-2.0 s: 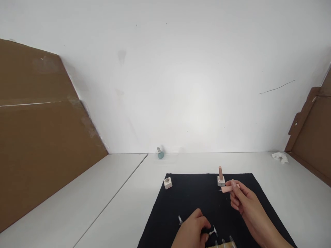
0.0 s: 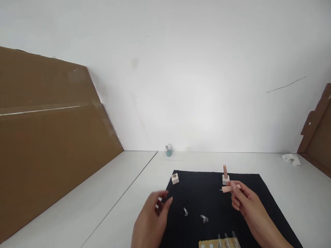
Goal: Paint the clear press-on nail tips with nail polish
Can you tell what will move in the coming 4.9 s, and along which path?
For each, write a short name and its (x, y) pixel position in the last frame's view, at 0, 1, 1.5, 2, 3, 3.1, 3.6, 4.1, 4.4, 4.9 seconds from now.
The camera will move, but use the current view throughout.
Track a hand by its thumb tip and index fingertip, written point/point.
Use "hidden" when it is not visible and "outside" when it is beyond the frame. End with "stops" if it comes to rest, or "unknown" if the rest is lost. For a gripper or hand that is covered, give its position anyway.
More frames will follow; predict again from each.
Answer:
pink nail polish brush cap: (230, 188) hidden hidden hidden (221, 195) (222, 194) (222, 195) (221, 195) (221, 197) (219, 199)
white square nail polish bottle: (175, 178) (207, 190) (205, 194) (206, 195) (206, 193) (206, 193) (207, 194) (206, 194) (205, 195) (203, 195)
left hand: (172, 198)/(169, 195) (203, 193)/(210, 187) (201, 197)/(209, 188) (202, 199)/(212, 186) (207, 201)/(210, 185) (208, 201)/(210, 189) (208, 202)/(211, 193) (209, 198)/(207, 194) (208, 194)/(208, 195) (206, 188)/(205, 197)

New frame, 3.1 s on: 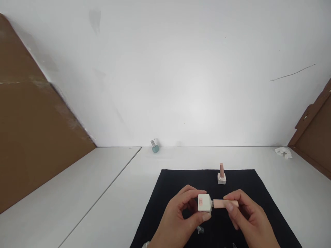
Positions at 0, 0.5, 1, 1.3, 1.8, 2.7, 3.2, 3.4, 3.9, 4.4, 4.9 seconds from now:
pink nail polish brush cap: (225, 204) (225, 205) (223, 206) (224, 206) (221, 211) (222, 209) (223, 208) (224, 207) (224, 202) stops
left hand: (207, 215)/(209, 199) (208, 216)/(212, 203) (209, 210)/(206, 204) (209, 207)/(207, 206) (207, 200)/(204, 210) (208, 206)/(207, 203) (209, 211)/(208, 203) (211, 220)/(210, 203) (204, 213)/(210, 203) (203, 212)/(211, 203) (203, 211)/(211, 202)
right hand: (225, 200)/(224, 208) (225, 199)/(225, 213) (223, 206)/(222, 211) (224, 202)/(222, 212) (220, 207)/(220, 218) (222, 210)/(221, 216) (224, 207)/(223, 212) (226, 206)/(224, 205) (227, 202)/(221, 203) (225, 202)/(221, 204) (223, 201)/(220, 203)

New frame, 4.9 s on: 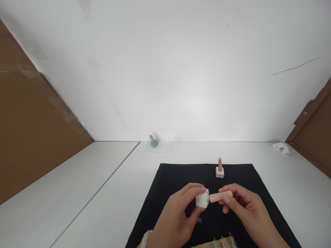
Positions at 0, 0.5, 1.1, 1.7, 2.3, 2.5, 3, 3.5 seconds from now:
clear press-on nail tip on small stand: (199, 220) (199, 220) (199, 220) (199, 220) (199, 220) (199, 220) (199, 218) (202, 214)
pink nail polish brush cap: (220, 196) (220, 197) (222, 191) (230, 185) (232, 184) (234, 181) (236, 185) (232, 187)
white square nail polish bottle: (203, 198) (202, 200) (201, 197) (172, 175) (169, 174) (171, 178) stops
left hand: (200, 203)/(209, 194) (199, 205)/(208, 196) (197, 202)/(205, 192) (174, 174)/(174, 172) (169, 171)/(166, 164) (170, 189)/(170, 188) (193, 228)/(199, 222) (197, 220)/(200, 221)
right hand: (221, 194)/(218, 196) (221, 196)/(217, 196) (224, 188)/(220, 191) (237, 180)/(227, 182) (238, 181)/(229, 180) (241, 178)/(231, 179) (240, 179)/(231, 182) (237, 182)/(228, 184)

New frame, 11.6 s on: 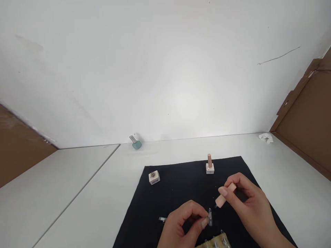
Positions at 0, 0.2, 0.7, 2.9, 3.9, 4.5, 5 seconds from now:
clear press-on nail tip on small stand: (210, 217) (211, 218) (211, 220) (207, 219) (212, 224) (214, 228) (180, 190)
pink nail polish brush cap: (225, 196) (221, 204) (224, 195) (217, 220) (226, 203) (227, 194) (237, 177)
left hand: (203, 218)/(207, 224) (204, 218)/(208, 225) (205, 220)/(209, 227) (212, 223)/(209, 224) (208, 221)/(216, 227) (211, 224)/(218, 231) (182, 193)/(182, 195)
right hand: (217, 188)/(226, 197) (214, 192)/(223, 200) (217, 187)/(225, 195) (203, 231)/(203, 218) (218, 192)/(221, 192) (219, 188)/(226, 192) (236, 170)/(235, 177)

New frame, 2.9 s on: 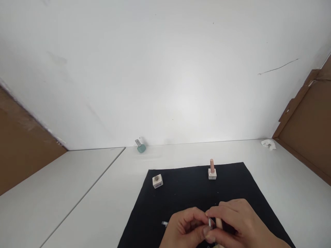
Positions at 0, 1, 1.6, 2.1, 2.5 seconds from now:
clear press-on nail tip on small stand: (210, 223) (214, 229) (217, 233) (183, 194) (191, 196)
pink nail polish brush cap: (219, 224) (228, 208) (229, 199) (238, 182) (242, 181)
left hand: (215, 227)/(212, 229) (211, 226)/(218, 232) (214, 229)/(220, 237) (185, 196)/(185, 198) (194, 192)/(191, 191)
right hand: (206, 234)/(205, 222) (220, 196)/(223, 197) (221, 192)/(228, 197) (238, 175)/(237, 182) (243, 171)/(237, 181)

